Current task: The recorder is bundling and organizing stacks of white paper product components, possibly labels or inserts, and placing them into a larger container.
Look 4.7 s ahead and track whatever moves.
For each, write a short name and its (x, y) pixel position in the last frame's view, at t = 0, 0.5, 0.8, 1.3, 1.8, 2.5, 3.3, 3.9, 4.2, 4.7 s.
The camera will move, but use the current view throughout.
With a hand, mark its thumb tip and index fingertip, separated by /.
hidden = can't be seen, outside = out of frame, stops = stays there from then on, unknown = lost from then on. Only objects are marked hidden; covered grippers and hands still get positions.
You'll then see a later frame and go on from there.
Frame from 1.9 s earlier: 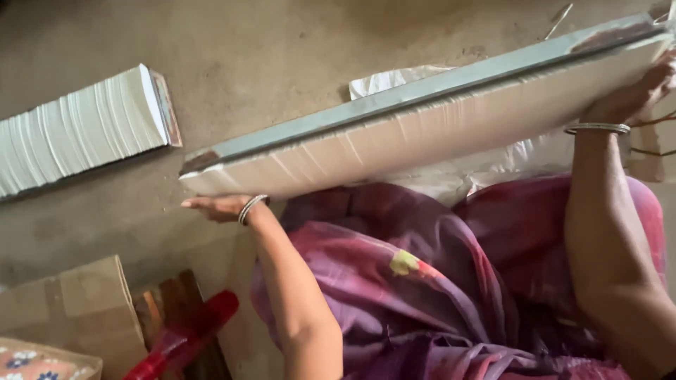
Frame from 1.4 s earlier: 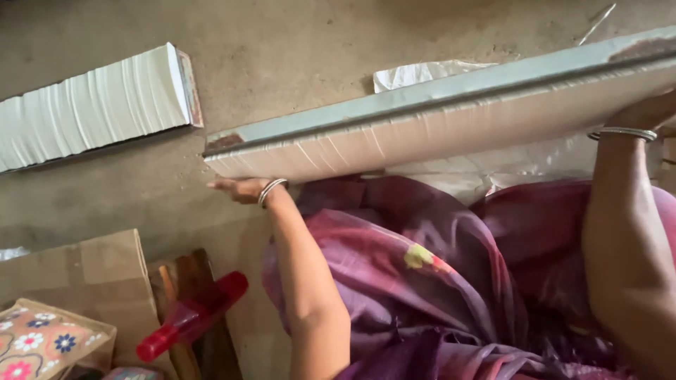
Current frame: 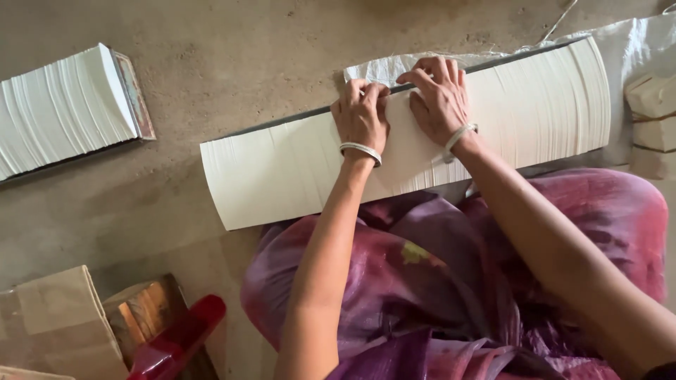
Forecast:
left hand: (383, 98)/(385, 92) (382, 101)/(384, 91) (403, 111)/(389, 86) (390, 139)/(382, 103) (309, 130)/(273, 103) (275, 117)/(279, 121) (290, 125)/(257, 99) (203, 145)/(203, 131) (206, 139)/(206, 136) (211, 137)/(209, 132)
right hand: (413, 98)/(403, 79) (408, 95)/(399, 90) (421, 84)/(410, 63) (420, 84)/(427, 52) (428, 89)/(436, 62) (430, 94)/(436, 75) (439, 96)/(443, 78) (417, 108)/(425, 68) (419, 109)/(428, 74) (424, 111)/(431, 80)

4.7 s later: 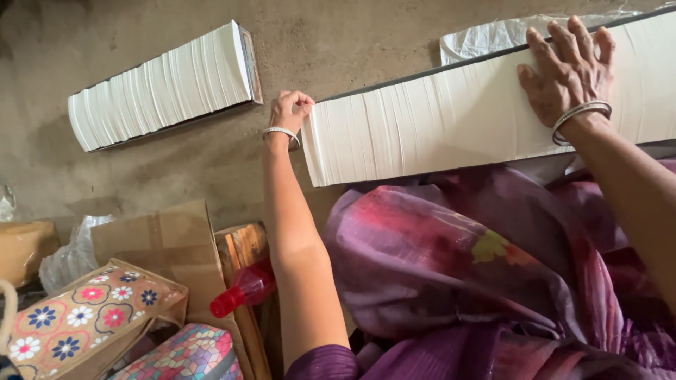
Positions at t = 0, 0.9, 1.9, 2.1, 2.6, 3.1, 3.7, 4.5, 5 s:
long metal tray packed with white paper blanks: (494, 109) (494, 109) (494, 109) (494, 109) (494, 109) (494, 109) (494, 109) (473, 87) (486, 85)
left hand: (310, 106)/(308, 102) (324, 119)/(312, 95) (318, 101)/(316, 102) (321, 109)/(318, 107) (357, 106)/(329, 87) (476, 99)/(471, 65) (489, 110)/(489, 71) (315, 103)/(304, 127) (647, 15)/outside
right hand: (525, 73)/(538, 39) (519, 73)/(532, 43) (522, 76)/(534, 48) (523, 80)/(535, 51) (511, 73)/(527, 37) (506, 63)/(530, 23) (579, 50)/(610, 5) (658, 75)/outside outside

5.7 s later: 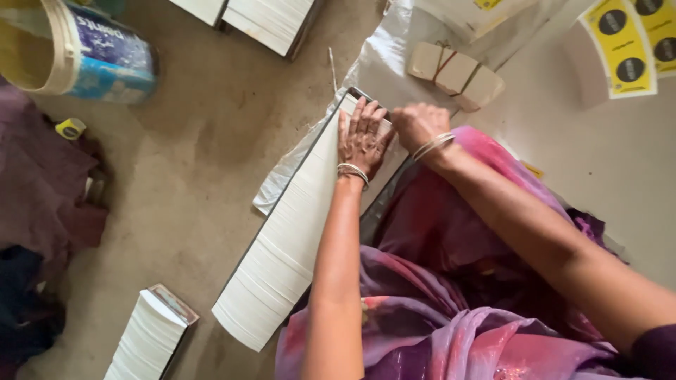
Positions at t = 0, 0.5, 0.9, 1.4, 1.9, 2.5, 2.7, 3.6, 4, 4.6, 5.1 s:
rubber-banded white paper bundle: (454, 76) (490, 87) (575, 171) stops
small stack of yellow-printed paper blanks: (659, 32) (659, 32) (655, 18) (627, 30) (400, 81) (405, 82) (395, 90) (343, 129) (349, 130) (348, 128) hidden
left hand: (390, 131)/(382, 107) (381, 139)/(375, 125) (384, 145)/(377, 130) (383, 143)/(377, 129) (371, 147)/(364, 134) (369, 147)/(362, 132) (368, 146)/(361, 133) (365, 146)/(350, 126) (366, 146)/(356, 121) (364, 143)/(362, 127) (335, 102)/(324, 109)
right hand: (399, 118)/(398, 114) (499, 107)/(496, 63) (576, 77)/(634, 31) (605, 58)/(655, 36) (414, 81)/(410, 70) (410, 83)/(397, 73) (394, 92)/(390, 81) (330, 112)/(341, 106) (379, 144)/(389, 136) (387, 148)/(391, 140) (362, 191)/(376, 171)

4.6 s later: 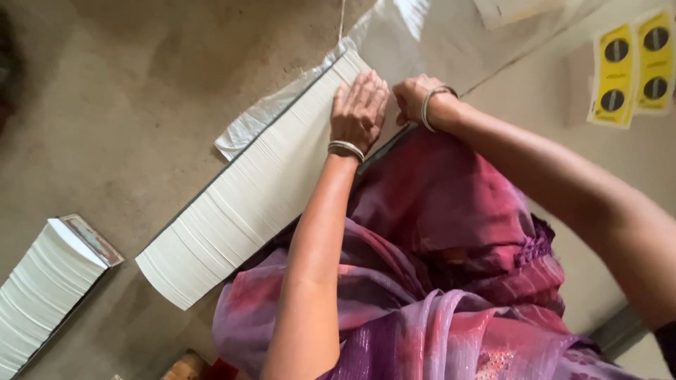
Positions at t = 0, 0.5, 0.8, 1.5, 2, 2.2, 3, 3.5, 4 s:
long metal tray packed with white paper blanks: (277, 182) (277, 182) (277, 182) (277, 182) (281, 173) (277, 167) (257, 202) (243, 209) (194, 279)
rubber-banded white paper bundle: (563, 181) (563, 181) (563, 181) (563, 181) (566, 164) (580, 136) (370, 87) (361, 67) (303, 143)
left hand: (381, 103)/(382, 85) (357, 49)/(342, 53) (356, 49)/(349, 54) (362, 52)/(353, 53) (397, 135)/(411, 108) (384, 155)/(401, 137) (300, 212)/(300, 200) (314, 206)/(320, 202) (150, 272)/(153, 264)
right hand: (399, 115)/(405, 108) (366, 155)/(380, 137) (368, 158)/(380, 144) (368, 162)/(383, 138) (541, 176)/(564, 126) (541, 164)/(552, 108) (325, 97)/(328, 64) (325, 127)/(333, 90) (278, 198)/(247, 173)

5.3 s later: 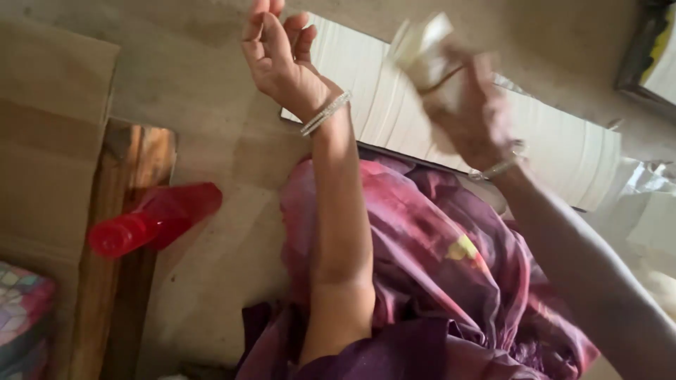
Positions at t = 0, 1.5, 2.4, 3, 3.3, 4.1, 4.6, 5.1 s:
rubber-banded white paper bundle: (435, 76) outside (440, 45) (436, 68) (508, 51) (492, 87) (532, 57) (469, 82)
left hand: (267, 22)/(262, 7) (239, 14)/(234, 1) outside outside outside/(377, 1) (314, 2)/outside (386, 21)/(385, 23) (403, 40)/(409, 32)
right hand: (423, 114)/(438, 64) outside (430, 57)/(438, 6) (447, 68)/(485, 21) (455, 104)/(474, 70) (429, 145)/(448, 108) (467, 107)/(508, 59) (451, 108)/(471, 63)

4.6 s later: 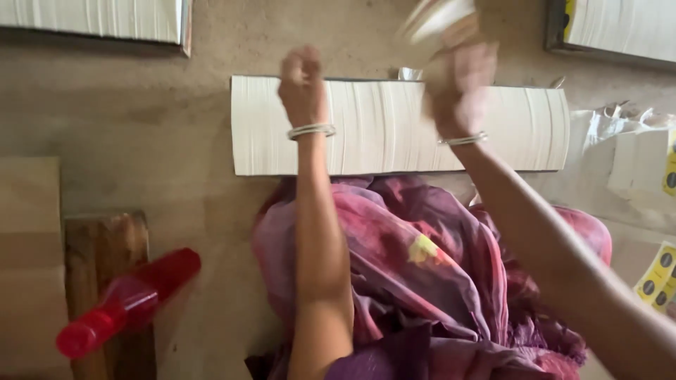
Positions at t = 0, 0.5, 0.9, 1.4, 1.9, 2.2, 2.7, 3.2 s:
long metal tray packed with white paper blanks: (401, 127) (401, 127) (401, 127) (401, 127) (401, 127) (401, 127) (409, 121) (419, 111)
rubber-banded white paper bundle: (444, 44) (402, 80) (475, 42) (499, 94) (495, 70) (607, 75) (609, 107) (590, 194)
left hand: (312, 54)/(313, 56) (332, 64)/(335, 56) (348, 64)/(346, 58) (350, 54)/(346, 54) (352, 58)/(346, 58) (308, 53)/(301, 55) (256, 89)/(221, 106) (225, 65)/(218, 106)
right hand: (408, 102)/(426, 51) (396, 107)/(399, 63) (440, 93)/(468, 61) (490, 102)/(510, 61) (471, 99)/(497, 61) (575, 82)/(619, 60) (577, 124)/(608, 102) (584, 152)/(598, 158)

